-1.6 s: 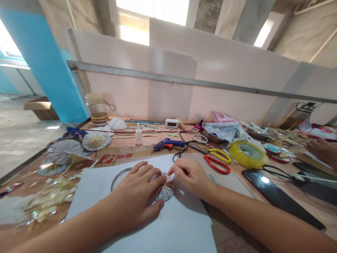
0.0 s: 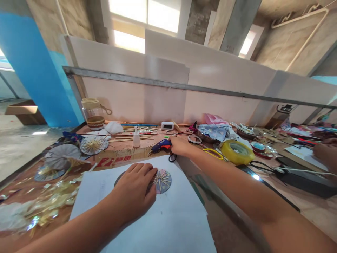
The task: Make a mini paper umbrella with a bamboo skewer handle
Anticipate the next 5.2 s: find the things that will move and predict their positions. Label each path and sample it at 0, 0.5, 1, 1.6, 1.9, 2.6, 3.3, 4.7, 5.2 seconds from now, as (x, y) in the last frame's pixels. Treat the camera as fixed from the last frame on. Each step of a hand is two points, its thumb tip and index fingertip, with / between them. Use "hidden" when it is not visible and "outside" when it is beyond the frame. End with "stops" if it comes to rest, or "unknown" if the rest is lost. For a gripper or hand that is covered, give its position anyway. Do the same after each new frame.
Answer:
blue hot glue gun: (164, 145) (185, 143) (184, 155) (183, 164) (181, 169) (178, 175) (178, 180) (182, 167) (182, 169)
right hand: (170, 148)/(169, 143) (184, 151)/(183, 153) (188, 160)/(187, 169) (185, 171)/(184, 171) (184, 175)/(185, 175) (182, 178)/(185, 181) (184, 183)/(184, 181) (184, 176)/(187, 177) (184, 177)/(188, 180)

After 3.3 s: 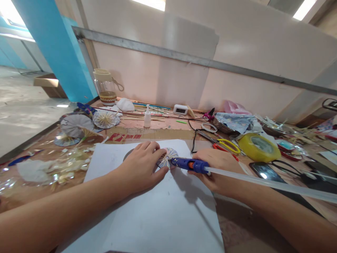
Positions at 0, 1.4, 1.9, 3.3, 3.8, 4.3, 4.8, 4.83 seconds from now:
blue hot glue gun: (191, 165) (193, 154) (194, 155) (196, 157) (212, 127) (180, 120) (161, 130) (161, 130)
left hand: (168, 166)/(167, 154) (166, 164)/(167, 151) (166, 166)/(167, 153) (167, 166)/(167, 153) (163, 165)/(168, 152) (166, 168)/(174, 158) (139, 148)/(133, 154) (140, 149)/(134, 155)
right hand: (193, 169)/(193, 167) (194, 162)/(197, 163) (194, 163)/(198, 167) (197, 165)/(203, 167) (212, 131)/(208, 132) (179, 110)/(181, 122) (162, 120)/(169, 125) (164, 121)/(170, 123)

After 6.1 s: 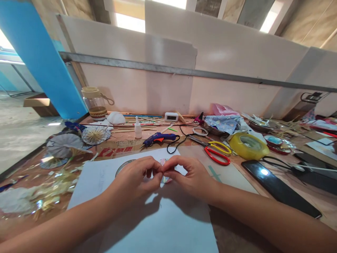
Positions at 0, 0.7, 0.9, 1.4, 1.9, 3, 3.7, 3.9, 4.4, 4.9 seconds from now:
short bamboo rib: (163, 174) (170, 173) (170, 175) (170, 178) (170, 178) (170, 179) (168, 183) stops
left hand: (158, 175)/(161, 180) (158, 177)/(164, 167) (157, 181)/(165, 174) (160, 186)/(165, 175) (161, 186)/(166, 175) (160, 185)/(165, 175) (161, 184)/(165, 174) (161, 184)/(165, 175) stops
right hand: (163, 174)/(161, 175) (170, 168)/(171, 169) (169, 170)/(170, 171) (169, 174)/(170, 175) (170, 177)/(171, 178) (169, 177)/(171, 179) (169, 176)/(168, 179) (169, 176)/(169, 180) (169, 175)/(167, 177) (170, 174)/(172, 186)

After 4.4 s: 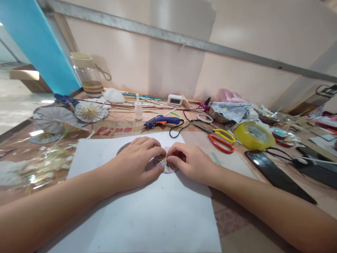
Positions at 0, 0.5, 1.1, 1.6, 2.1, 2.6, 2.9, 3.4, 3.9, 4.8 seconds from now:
small paper umbrella canopy with ribs: (166, 161) (166, 161) (166, 161) (166, 161) (166, 161) (166, 161) (166, 161) (169, 156) (166, 152) (165, 152)
left hand: (161, 166)/(165, 158) (160, 165)/(165, 159) (160, 165)/(165, 161) (161, 164)/(170, 167) (165, 164)/(172, 166) (163, 167)/(171, 169) (161, 162)/(163, 163) (161, 158)/(166, 146) (157, 156)/(161, 158) (150, 144)/(154, 145)
right hand: (170, 158)/(169, 160) (172, 157)/(173, 169) (174, 145)/(175, 157) (173, 144)/(176, 156) (171, 145)/(175, 158) (173, 143)/(172, 154) (175, 143)/(171, 151) (175, 142)/(169, 142) (176, 145)/(168, 139) (175, 145)/(170, 144)

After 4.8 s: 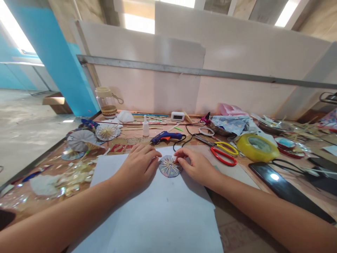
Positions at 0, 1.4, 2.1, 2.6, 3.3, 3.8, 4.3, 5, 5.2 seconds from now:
blue hot glue gun: (166, 136) (166, 136) (166, 136) (166, 136) (163, 137) (182, 126) (200, 143) (192, 159) (192, 160)
left hand: (157, 159)/(161, 159) (146, 158)/(149, 163) (154, 158)/(156, 159) (161, 167)/(163, 168) (161, 166)/(162, 167) (162, 165)/(164, 166) (161, 165)/(164, 163) (163, 167)/(168, 164) (163, 169)/(168, 165)
right hand: (179, 159)/(174, 158) (196, 155)/(188, 155) (182, 159)/(174, 150) (187, 162)/(177, 150) (174, 141)/(168, 135) (186, 133)/(182, 130) (198, 150)/(197, 155) (191, 169)/(195, 168) (190, 170)/(194, 170)

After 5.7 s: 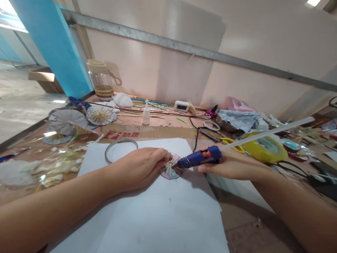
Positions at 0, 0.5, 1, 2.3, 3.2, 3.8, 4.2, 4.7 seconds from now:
blue hot glue gun: (200, 157) (200, 157) (201, 156) (202, 160) (204, 161) (216, 126) (198, 127) (172, 127)
left hand: (165, 162)/(171, 160) (165, 162)/(170, 159) (166, 163)/(171, 160) (165, 163)/(170, 158) (165, 162)/(171, 159) (164, 162)/(168, 161) (162, 160)/(165, 163) (160, 151)/(165, 150)
right hand: (198, 169)/(197, 166) (199, 169)/(197, 166) (197, 169)/(197, 167) (201, 173)/(196, 168) (203, 175)/(196, 170) (215, 129)/(212, 138) (196, 115)/(197, 130) (174, 119)/(180, 122)

